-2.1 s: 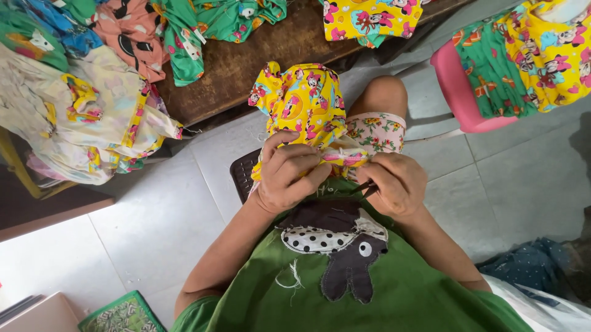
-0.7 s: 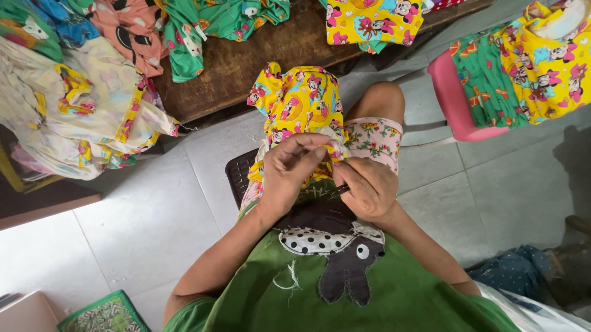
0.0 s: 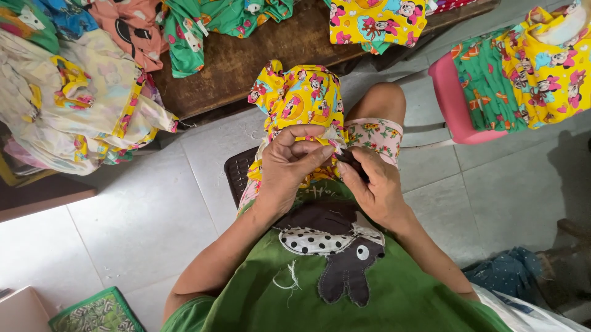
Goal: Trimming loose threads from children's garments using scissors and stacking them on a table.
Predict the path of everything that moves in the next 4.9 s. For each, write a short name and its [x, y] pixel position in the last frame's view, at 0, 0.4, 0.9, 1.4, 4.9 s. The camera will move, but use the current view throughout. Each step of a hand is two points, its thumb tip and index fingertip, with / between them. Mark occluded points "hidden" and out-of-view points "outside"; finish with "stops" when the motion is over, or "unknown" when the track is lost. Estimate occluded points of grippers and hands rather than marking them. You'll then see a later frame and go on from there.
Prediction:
yellow Minnie Mouse shirt: [301, 111] [302, 111] [302, 111] [303, 111] [371, 152]
small dark thread scissors: [347, 158] [348, 155] [347, 154] [349, 155] outside
left hand: [330, 151]/[322, 130] [330, 152]/[322, 130] [330, 151]/[322, 127] [332, 152]/[323, 126] [224, 263]/[235, 245]
right hand: [341, 165]/[349, 150] [344, 166]/[349, 149] [342, 166]/[348, 149] [345, 163]/[345, 155] [507, 204]/[527, 168]

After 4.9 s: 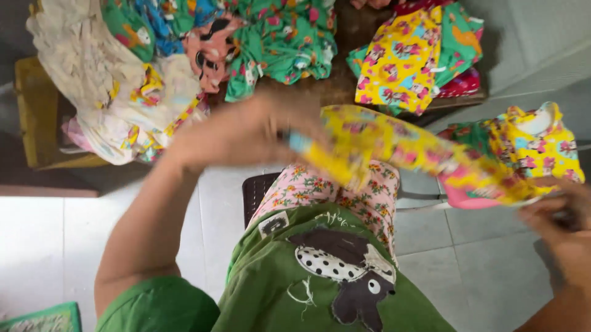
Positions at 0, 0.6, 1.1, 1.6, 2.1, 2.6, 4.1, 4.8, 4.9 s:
yellow Minnie Mouse shirt: [406, 148] [339, 172] [345, 171] [412, 92] [343, 150] [382, 144] [320, 148] [313, 153] [313, 153]
small dark thread scissors: [563, 217] [439, 202] [423, 172] [434, 186] [447, 204] hidden [282, 150] [358, 136] [395, 132]
left hand: [316, 175]/[332, 157] [282, 176]/[287, 175] [302, 127]/[299, 132] [311, 40]/[302, 26] [284, 120]/[289, 116] [286, 93]/[300, 61] [267, 147]/[267, 147] [244, 160]/[241, 151] [258, 152]/[255, 151]
right hand: [501, 223]/[515, 194] [426, 197]/[420, 208] [416, 152]/[420, 157] [563, 150]/[556, 139] [438, 191]/[446, 196] [545, 181]/[544, 202] [269, 152]/[276, 154] [341, 135]/[350, 135] [376, 135]/[381, 135]

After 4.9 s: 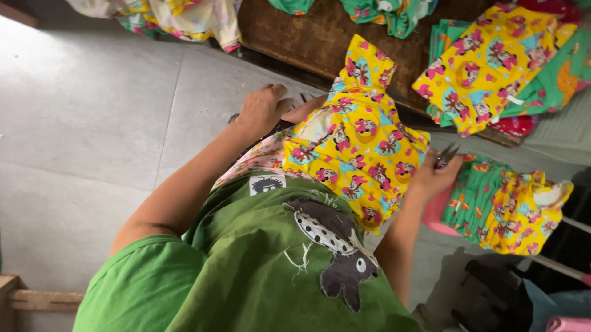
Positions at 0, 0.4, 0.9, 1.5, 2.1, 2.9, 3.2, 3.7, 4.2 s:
yellow Minnie Mouse shirt: [360, 143] [363, 153] [365, 164] [486, 215] [401, 163] [421, 157] stops
small dark thread scissors: [445, 158] [438, 172] [432, 191] outside [429, 202] [313, 25] stops
yellow Minnie Mouse shorts: [489, 65] [489, 65] [489, 65] [489, 65] [489, 65] [489, 65] [489, 65] [510, 141] [534, 232]
left hand: [286, 101]/[283, 96] [348, 95]/[335, 97] [382, 101]/[380, 102] [438, 134]/[432, 126] [335, 179]/[342, 166] [395, 176]/[410, 160] [397, 165]/[412, 128] [395, 160]/[410, 147] [474, 188]/[458, 186]
right hand: [426, 151]/[433, 156] [430, 160]/[439, 173] [443, 181]/[442, 181] [554, 320]/[546, 317] [428, 210]/[436, 201] [416, 83]/[438, 59] [469, 110]/[480, 92] [507, 121]/[509, 116] [523, 178]/[531, 163]

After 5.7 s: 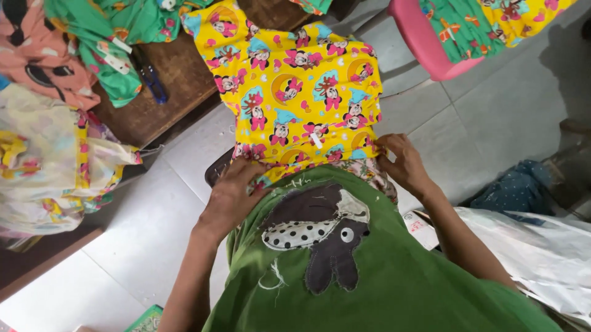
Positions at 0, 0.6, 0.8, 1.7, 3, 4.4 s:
yellow Minnie Mouse shirt: [291, 74] [291, 74] [291, 74] [291, 74] [284, 88] [282, 133]
yellow Minnie Mouse shorts: [309, 129] [323, 133] [316, 102] [300, 109] [294, 134] hidden
left hand: [274, 189]/[266, 171] [238, 155]/[238, 149] [215, 88]/[218, 87] [201, 144]/[192, 126] [224, 45]/[210, 19] [315, 154]/[303, 117]
right hand: [378, 156]/[374, 145] [410, 107]/[413, 98] [415, 65]/[415, 54] [390, 79]/[388, 89] [349, 54]/[351, 48] [365, 113]/[349, 115]

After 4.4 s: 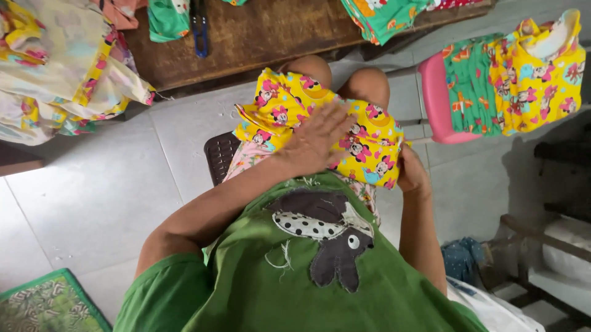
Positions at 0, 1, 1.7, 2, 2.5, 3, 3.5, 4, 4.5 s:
yellow Minnie Mouse shirt: [323, 129] [291, 109] [400, 51] [376, 116] [381, 118] [374, 135] [387, 136] [471, 112] [559, 87]
left hand: [352, 157]/[357, 120] [271, 99]/[271, 81] [344, 70]/[374, 85] [356, 125]/[348, 117] [380, 131]/[372, 126] [376, 160]/[358, 146] [408, 180]/[391, 168] [380, 160]/[379, 160] [384, 156]/[382, 158]
right hand: [403, 139]/[385, 137] [335, 113]/[337, 111] [393, 105]/[387, 86] [378, 168]/[373, 156] [437, 148]/[436, 155] [442, 177]/[441, 187] [456, 161]/[435, 156] unknown

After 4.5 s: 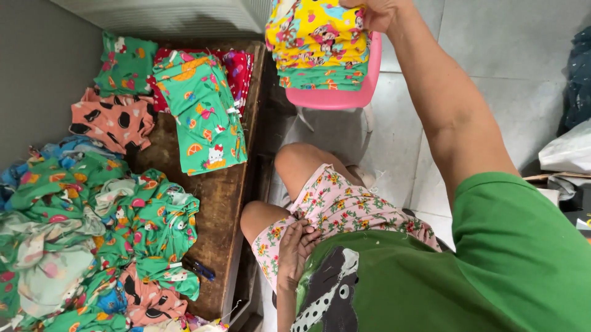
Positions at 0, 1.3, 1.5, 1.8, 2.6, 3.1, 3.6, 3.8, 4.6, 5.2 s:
yellow Minnie Mouse shirt: [319, 28] [301, 50] stops
small dark thread scissors: [199, 268] [199, 268] [199, 268] [196, 275] [255, 240] [279, 166] [283, 161] [282, 161] [273, 165] [272, 165]
bunch of green and blue printed garments: [51, 235] [51, 235] [51, 235] [51, 235] [51, 235] [51, 235] [25, 259] [7, 262] outside outside
second yellow Minnie Mouse top: hidden hidden hidden hidden hidden hidden hidden hidden [2, 300] [35, 287]
left hand: [299, 226]/[306, 222] [261, 265]/[271, 251] [245, 275]/[250, 264] [174, 300]/[156, 311] [220, 288]/[221, 280] [85, 201]/[25, 207] [69, 187]/[44, 183] [37, 210]/[2, 197] outside outside
right hand: [334, 7]/outside [258, 84]/[266, 66] [228, 83]/[234, 65] [216, 225]/[204, 219] [206, 290]/[206, 288] [244, 186]/[242, 180] [245, 171]/[244, 160] [244, 171]/[242, 162] [231, 181]/[242, 181] [229, 186]/[238, 185]

